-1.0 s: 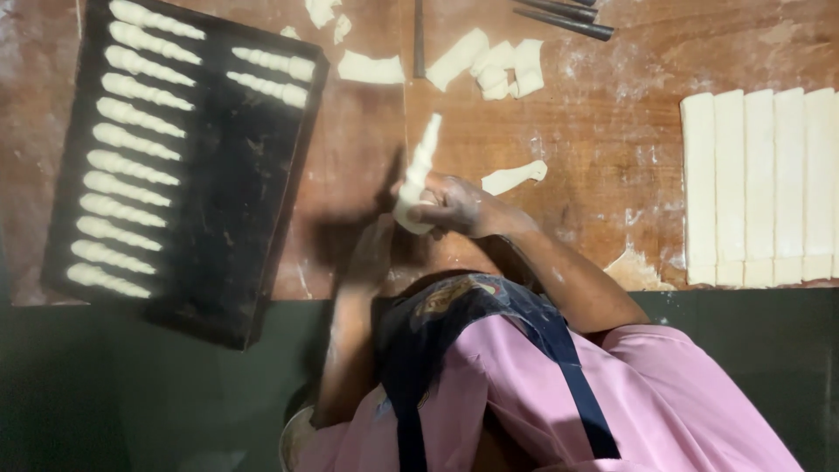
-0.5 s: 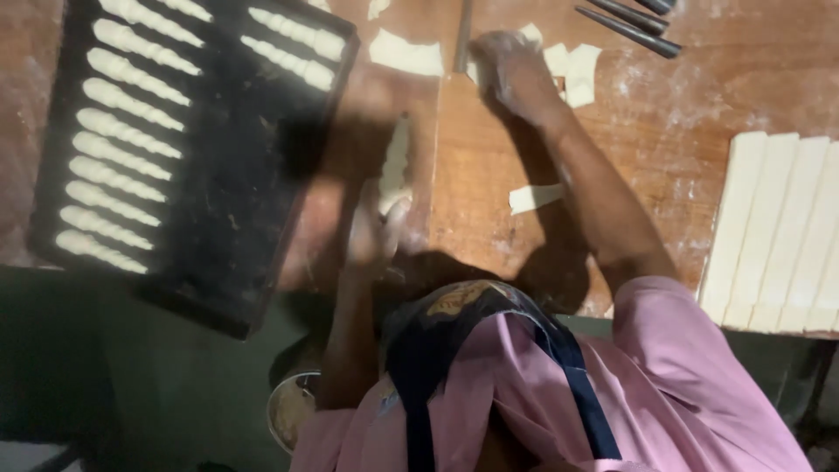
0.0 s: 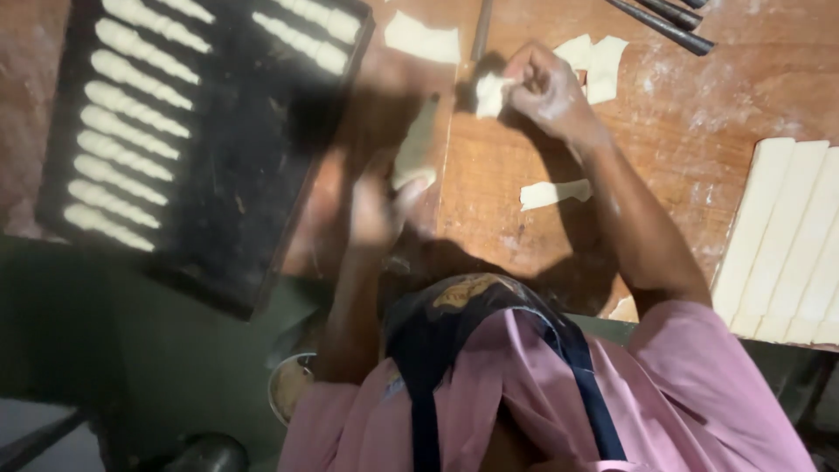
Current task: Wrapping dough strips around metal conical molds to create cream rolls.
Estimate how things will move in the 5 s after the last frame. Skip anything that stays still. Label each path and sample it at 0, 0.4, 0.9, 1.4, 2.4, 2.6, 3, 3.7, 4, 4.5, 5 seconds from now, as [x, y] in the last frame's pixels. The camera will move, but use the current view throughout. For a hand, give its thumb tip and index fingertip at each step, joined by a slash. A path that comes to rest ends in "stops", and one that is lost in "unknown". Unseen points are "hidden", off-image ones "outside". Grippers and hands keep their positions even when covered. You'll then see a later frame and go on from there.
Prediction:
dough-wrapped metal cone: [417, 147] [443, 147] [441, 161] [438, 151] [578, 166] [596, 174] [606, 162] [597, 172] [582, 160] [556, 162] [569, 171]
short dough strip: [490, 94] [466, 200] [455, 228] [452, 238] [502, 251] [514, 257] [529, 249] [532, 267] [529, 236] [520, 235] [496, 239]
left hand: [426, 179]/[412, 149] [453, 199]/[448, 168] [448, 216]/[444, 185] [445, 211]/[440, 185] [470, 221]/[470, 198] [502, 259]/[480, 222] [482, 220]/[503, 211] [497, 247]/[496, 224] [502, 237]/[486, 208] [485, 232]/[467, 202] [462, 207]/[466, 216]
right hand: [505, 97]/[505, 86] [475, 178]/[472, 173] [463, 188]/[458, 177] [458, 216]/[454, 191] [520, 218]/[511, 147] [524, 209]/[522, 149] [536, 206]/[535, 148] [539, 227]/[526, 153] [536, 204]/[512, 150] [531, 208]/[496, 171] [517, 229]/[496, 172]

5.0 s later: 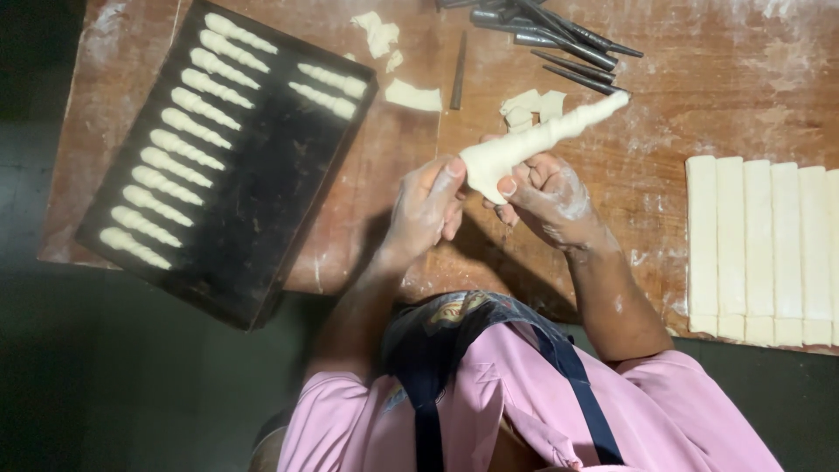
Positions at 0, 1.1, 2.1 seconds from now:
dough-wrapped metal cone: [540, 136] [483, 139] [408, 149]
left hand: [462, 168]/[466, 186] [484, 216]/[484, 168] [434, 150]/[434, 141]
right hand: [504, 180]/[488, 150] [505, 192]/[503, 156] [469, 196]/[473, 171]

